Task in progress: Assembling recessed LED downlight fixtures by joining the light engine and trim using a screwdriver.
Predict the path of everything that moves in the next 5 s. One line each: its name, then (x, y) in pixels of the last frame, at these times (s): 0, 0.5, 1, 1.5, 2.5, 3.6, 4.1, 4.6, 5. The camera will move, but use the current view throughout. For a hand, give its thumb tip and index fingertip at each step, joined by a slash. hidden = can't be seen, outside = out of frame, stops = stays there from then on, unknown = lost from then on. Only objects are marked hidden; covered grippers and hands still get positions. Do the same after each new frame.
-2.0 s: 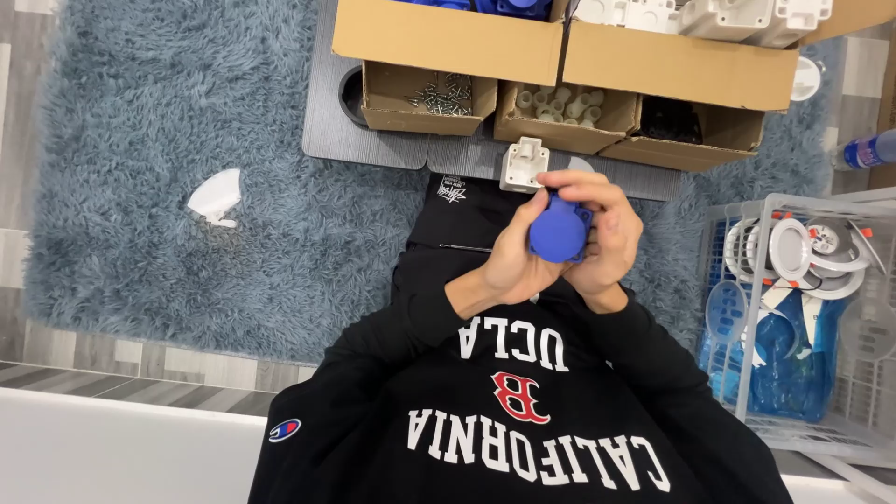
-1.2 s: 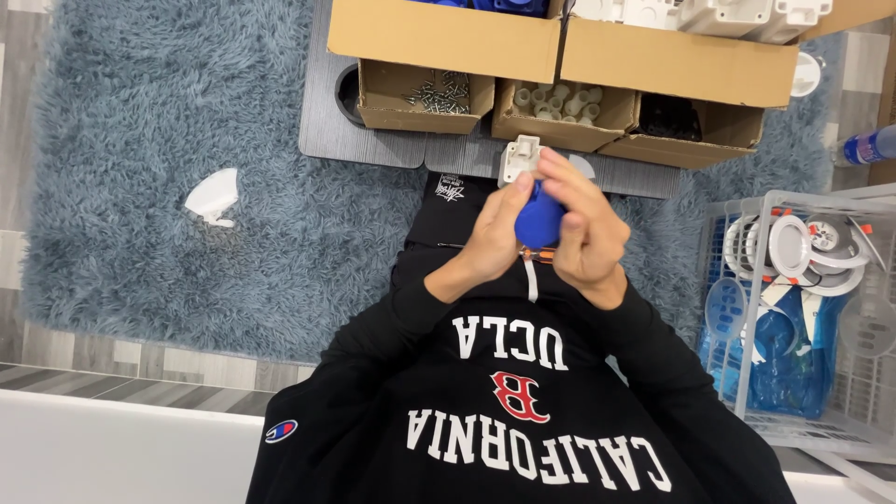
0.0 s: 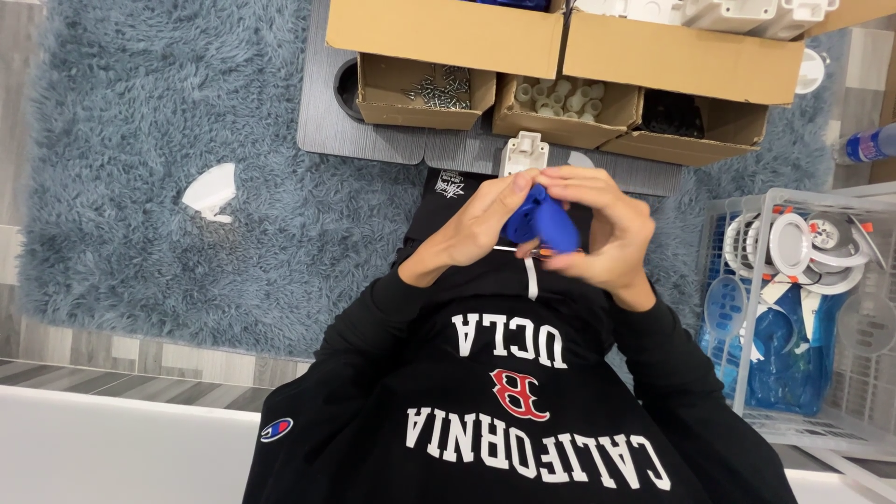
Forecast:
blue socket with hinged lid: (539, 221) (538, 224) (544, 227) (538, 219) (552, 232) (550, 187) hidden hidden hidden
left hand: (524, 175)/(566, 206) (528, 184)/(561, 216) (539, 189)/(571, 216) (540, 198)/(572, 203) (548, 204)/(561, 213) (553, 210)/(568, 142) unknown
right hand: (535, 270)/(548, 190) (587, 263)/(551, 199) (581, 276)/(559, 196) (502, 245)/(547, 180) (535, 280)/(550, 195) (525, 236)/(582, 164) (542, 202)/(566, 161) (524, 184)/(523, 187) (534, 187)/(534, 193)

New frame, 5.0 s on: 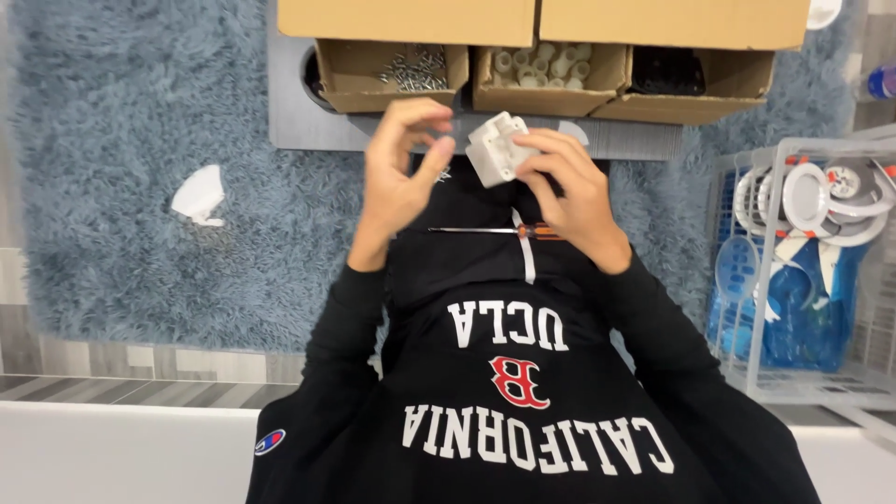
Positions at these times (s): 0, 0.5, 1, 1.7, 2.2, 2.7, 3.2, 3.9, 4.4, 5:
white square plastic housing: (500, 148) (495, 173) (509, 183) (506, 175) (500, 163) (508, 171) (512, 167) (493, 167) (497, 144) (495, 137)
small translucent plastic shard: (574, 132) (574, 132) (574, 132) (574, 132) (574, 132) (574, 132) (574, 132) (574, 132) (568, 133) (556, 151)
left hand: (451, 141)/(446, 111) (496, 185)/(487, 119) (521, 210)/(488, 121) (522, 196)/(491, 118) (527, 194)/(490, 107) (525, 190)/(498, 121) (529, 187)/(491, 108) (526, 184)/(488, 109) (525, 171)/(486, 108) (530, 167)/(488, 107)
right hand: (521, 166)/(521, 172) (529, 187)/(533, 191) (530, 214)/(560, 145) (531, 186)/(554, 133) (534, 177)/(567, 123) (539, 173)/(569, 131) (540, 175)/(571, 132) (541, 170)/(557, 142) (565, 158)/(569, 149) (573, 148)/(567, 145)

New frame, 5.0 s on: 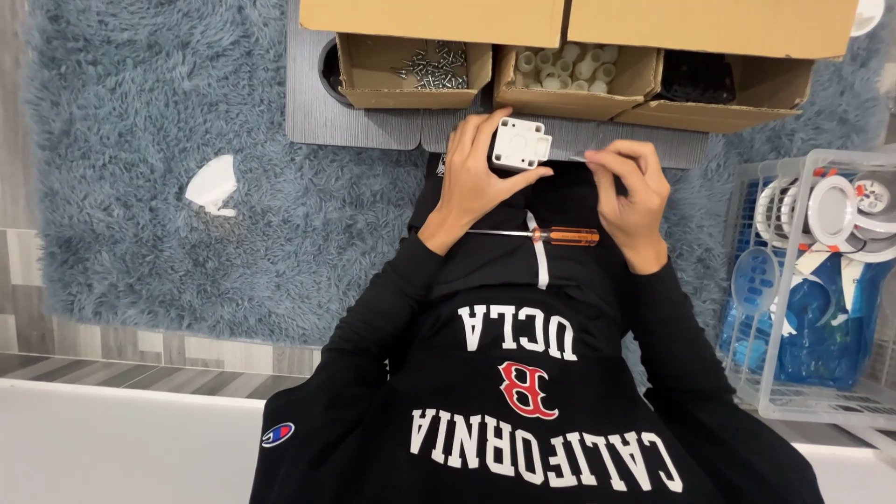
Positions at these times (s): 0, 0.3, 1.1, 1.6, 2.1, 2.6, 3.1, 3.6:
small translucent plastic shard: (578, 157) (553, 148) (534, 147) (537, 145) (535, 146) (536, 146) (540, 138) (520, 127)
right hand: (594, 154)/(589, 151) (567, 147)/(566, 136) (545, 147)/(543, 147) (543, 147)/(538, 145) (541, 147)/(536, 146) (540, 148)/(535, 146) (546, 137)/(545, 135) (532, 122)/(526, 123)

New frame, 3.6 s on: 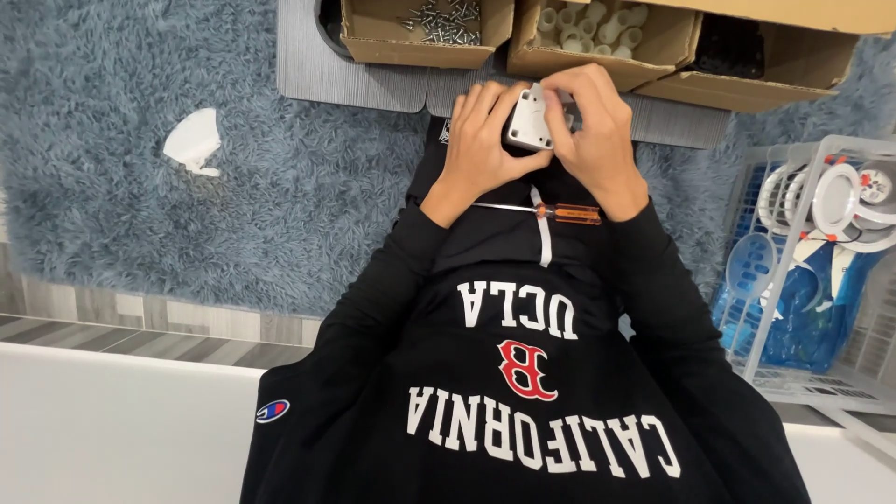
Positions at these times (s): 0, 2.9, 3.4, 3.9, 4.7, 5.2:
small translucent plastic shard: (538, 94) (600, 115) stops
white downlight trim ring: (836, 197) hidden hidden hidden (574, 187) (544, 162)
frosted round diffuser disc: (836, 197) hidden hidden hidden (603, 192) (558, 165)
left hand: (552, 142)/(525, 89) (558, 153)/(559, 138) (553, 151)/(554, 138) (554, 153)/(562, 135) (603, 254)/(639, 187) (593, 231)/(584, 112)

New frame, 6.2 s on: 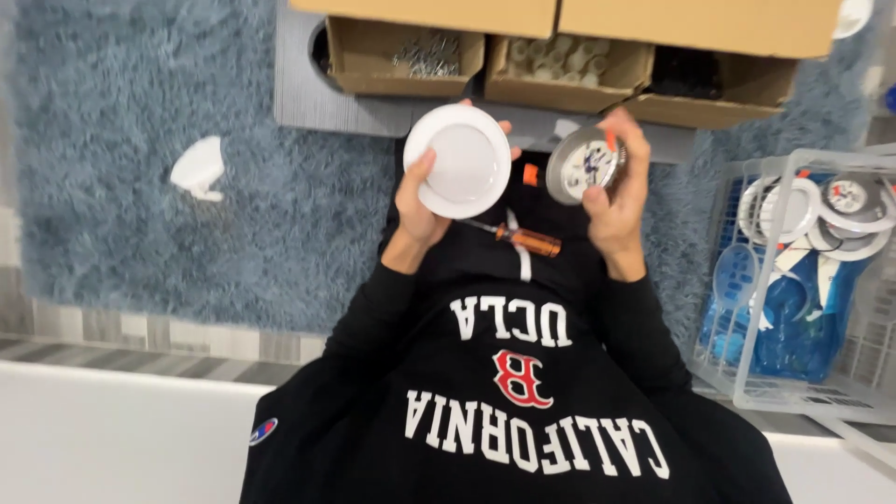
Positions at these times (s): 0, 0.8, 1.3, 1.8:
white downlight trim ring: (456, 161) (468, 166) (480, 156) (481, 151)
frosted round diffuser disc: (458, 162) (466, 166) (479, 157) (506, 175)
LED light engine with orange clips: (585, 165) (526, 134) (534, 135) (534, 135)
left hand: (433, 149)/(465, 105) (434, 165)/(457, 147) (447, 166)/(469, 147) (477, 184)/(486, 171)
right hand: (591, 203)/(608, 125) (518, 163)/(560, 120) (527, 174)/(564, 129) (528, 185)/(544, 155)

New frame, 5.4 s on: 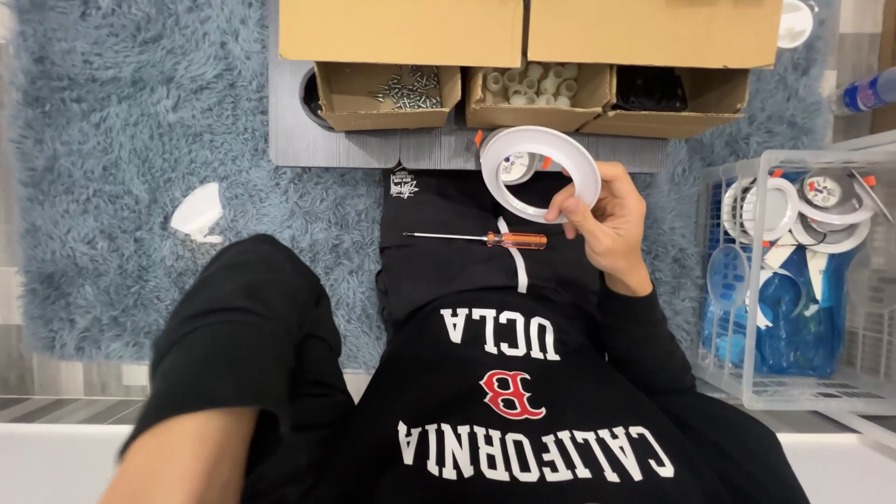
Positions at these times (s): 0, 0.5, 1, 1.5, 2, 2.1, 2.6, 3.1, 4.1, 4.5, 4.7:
white downlight trim ring: (540, 174) (556, 161) (565, 156) (540, 143) (539, 176) (553, 141) (536, 191) (533, 201) hidden hidden hidden
right hand: (566, 195)/(569, 169) (592, 184)/(595, 156) (596, 162)/(597, 152) (590, 160)/(570, 155) (573, 157)/(584, 156) (581, 164)/(596, 149) (568, 166)/(585, 163) (561, 178)/(575, 174) (511, 252)/(509, 232) stops

